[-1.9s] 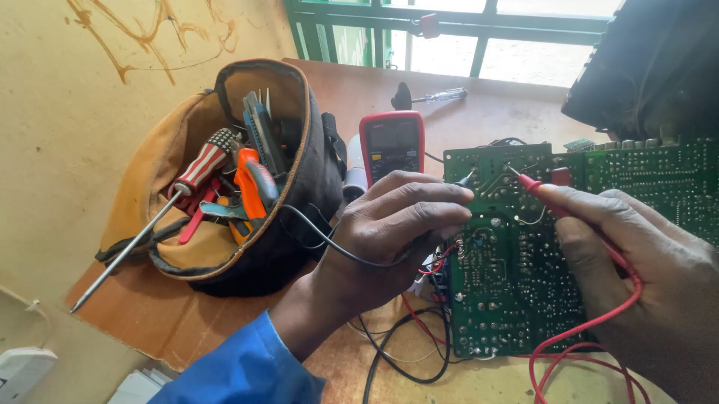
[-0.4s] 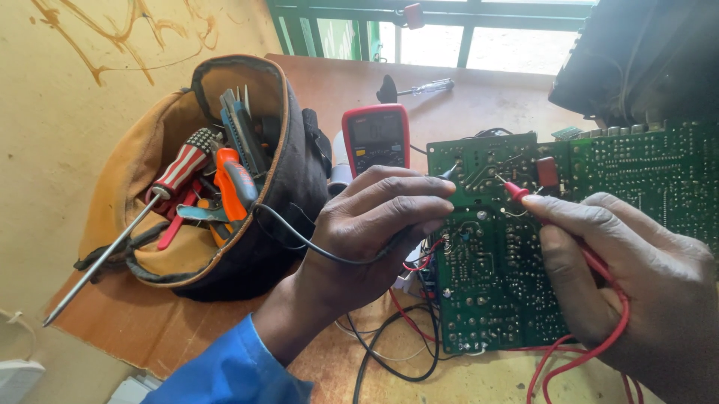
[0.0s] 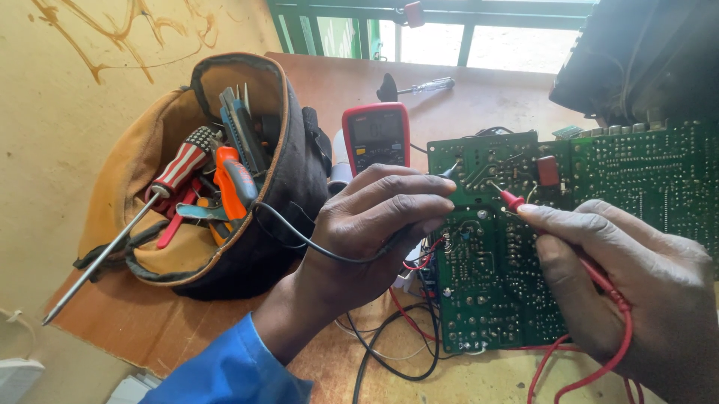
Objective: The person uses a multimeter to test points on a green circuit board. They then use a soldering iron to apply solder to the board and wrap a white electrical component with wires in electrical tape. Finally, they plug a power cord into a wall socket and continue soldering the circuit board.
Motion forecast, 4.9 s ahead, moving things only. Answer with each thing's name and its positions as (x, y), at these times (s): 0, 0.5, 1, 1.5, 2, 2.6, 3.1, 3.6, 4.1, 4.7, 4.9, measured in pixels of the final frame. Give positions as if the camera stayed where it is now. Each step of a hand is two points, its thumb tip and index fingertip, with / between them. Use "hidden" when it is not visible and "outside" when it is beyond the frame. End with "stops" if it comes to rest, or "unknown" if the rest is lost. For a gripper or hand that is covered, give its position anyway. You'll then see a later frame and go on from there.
red multimeter probe: (546, 230) (538, 236) (532, 235) (539, 262) (536, 288) (582, 298) (593, 293) (589, 294) (598, 300) (599, 306) (610, 304)
left hand: (437, 218)/(450, 209) (437, 218)/(450, 211) (440, 218)/(450, 207) (433, 211)/(446, 207) (435, 210)/(448, 208) (435, 206)/(447, 208) (439, 205)/(447, 207) stops
right hand: (547, 234)/(521, 208) (540, 242)/(520, 216) (529, 245)/(511, 211) (536, 266)/(512, 239) (529, 303)/(509, 263) (557, 297)/(550, 262) (561, 296)/(543, 256) (564, 291)/(547, 258) (572, 296)/(558, 269) (571, 298)/(550, 272) (582, 295)/(561, 270)

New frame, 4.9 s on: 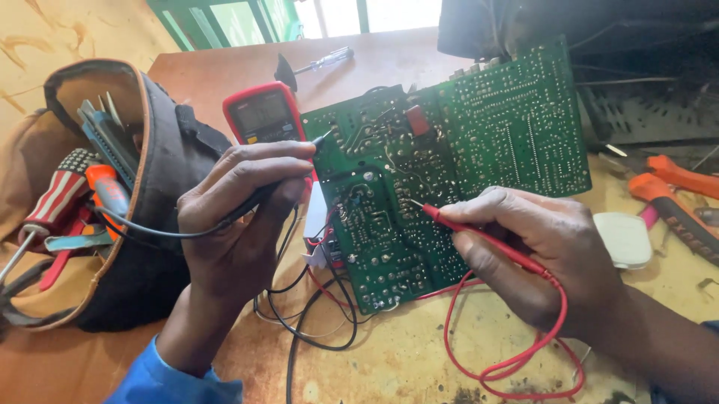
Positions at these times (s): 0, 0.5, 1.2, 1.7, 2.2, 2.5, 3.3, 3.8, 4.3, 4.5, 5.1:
red multimeter probe: (483, 238) (490, 222) (529, 220) (527, 222) (539, 224) (537, 221) (493, 238) (485, 242) (484, 239) (481, 240) (478, 239)
right hand: (459, 235)/(441, 216) (468, 226)/(450, 203) (501, 217)/(485, 208) (495, 214)/(478, 206) (506, 218)/(487, 217) (506, 220)/(490, 220) (461, 241)/(445, 225) (459, 242)/(444, 229) (459, 237)/(440, 223) (457, 241)/(437, 223) (455, 241)/(434, 222)

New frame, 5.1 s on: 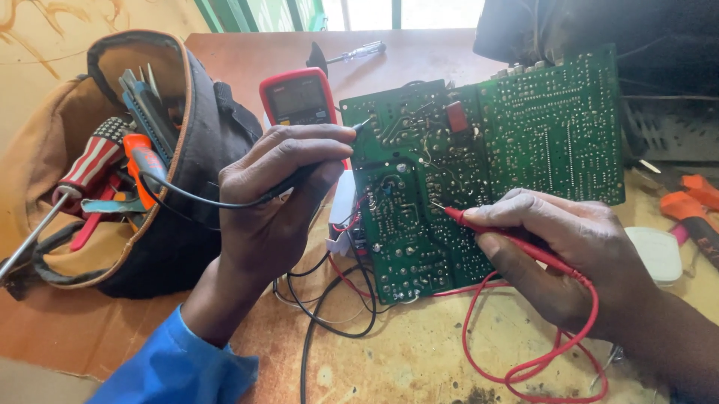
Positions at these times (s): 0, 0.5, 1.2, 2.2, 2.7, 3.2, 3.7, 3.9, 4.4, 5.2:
red multimeter probe: (509, 239) (510, 236) (509, 232) (504, 222) (500, 217) (502, 217) (501, 274) (494, 275) (493, 271) (531, 228)
right hand: (485, 238)/(465, 218) (487, 236)/(471, 218) (486, 232)/(469, 212) (481, 227)/(464, 201) (480, 223)/(463, 193) (483, 222)/(467, 197) (465, 282)/(452, 266) (462, 284)/(449, 270) (466, 276)/(453, 268) (500, 221)/(481, 210)

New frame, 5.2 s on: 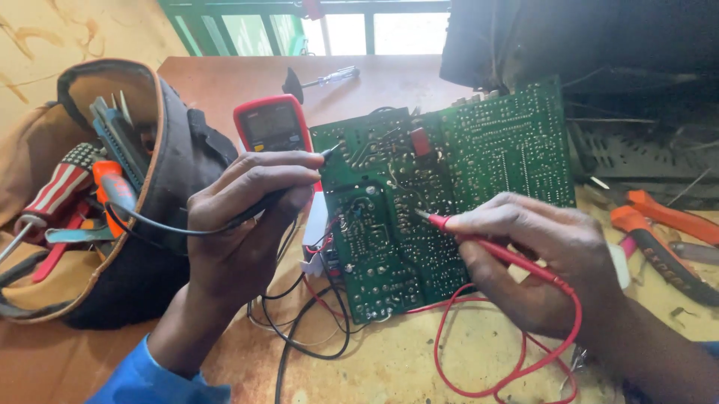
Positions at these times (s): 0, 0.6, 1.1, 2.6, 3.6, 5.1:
red multimeter probe: (491, 247) (516, 192) (513, 197) (539, 264) (532, 262) (525, 266)
right hand: (463, 241)/(446, 230) (496, 192)/(488, 158) (493, 195)/(480, 164) (517, 252)/(498, 247) (507, 249)/(489, 239) (501, 257)/(483, 247)

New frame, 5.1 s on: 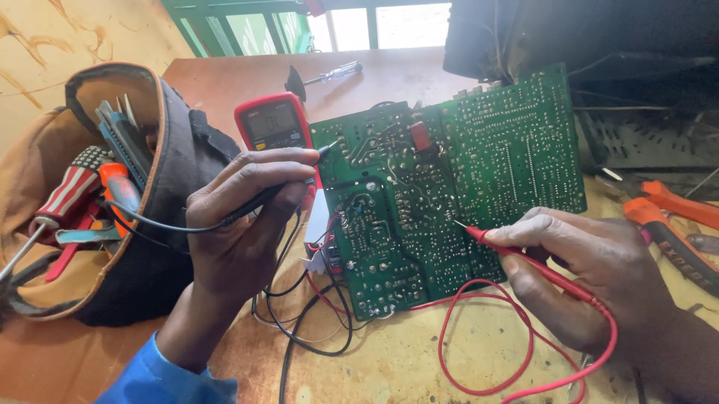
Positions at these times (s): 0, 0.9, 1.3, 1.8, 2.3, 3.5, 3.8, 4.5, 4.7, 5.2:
red multimeter probe: (530, 263) (524, 255) (529, 248) (516, 248) (504, 251) (507, 255) (498, 247) (507, 240) (505, 240) (500, 237)
right hand: (505, 254)/(486, 243) (504, 250)/(486, 235) (507, 241)/(493, 226) (497, 247)/(485, 230) (488, 253)/(476, 236) (489, 255)/(476, 235) (481, 251)/(468, 223) (491, 243)/(477, 217) (487, 243)/(476, 218) (484, 242)/(473, 214)

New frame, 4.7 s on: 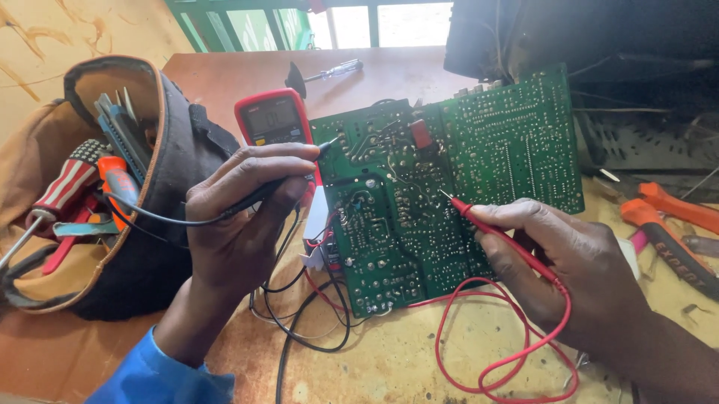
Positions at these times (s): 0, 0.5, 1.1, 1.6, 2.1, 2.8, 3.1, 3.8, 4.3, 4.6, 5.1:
red multimeter probe: (503, 238) (499, 235) (500, 240) (503, 244) (503, 249) (501, 250) (499, 250) (561, 181) (529, 192) stops
right hand: (485, 241)/(475, 216) (482, 240)/(472, 212) (485, 245)/(474, 220) (484, 248)/(479, 222) (481, 252)/(478, 224) (480, 253)/(475, 225) (480, 265)/(472, 222) (542, 186)/(544, 153) (519, 204)/(504, 164) (514, 206)/(497, 164) (514, 205)/(497, 167)

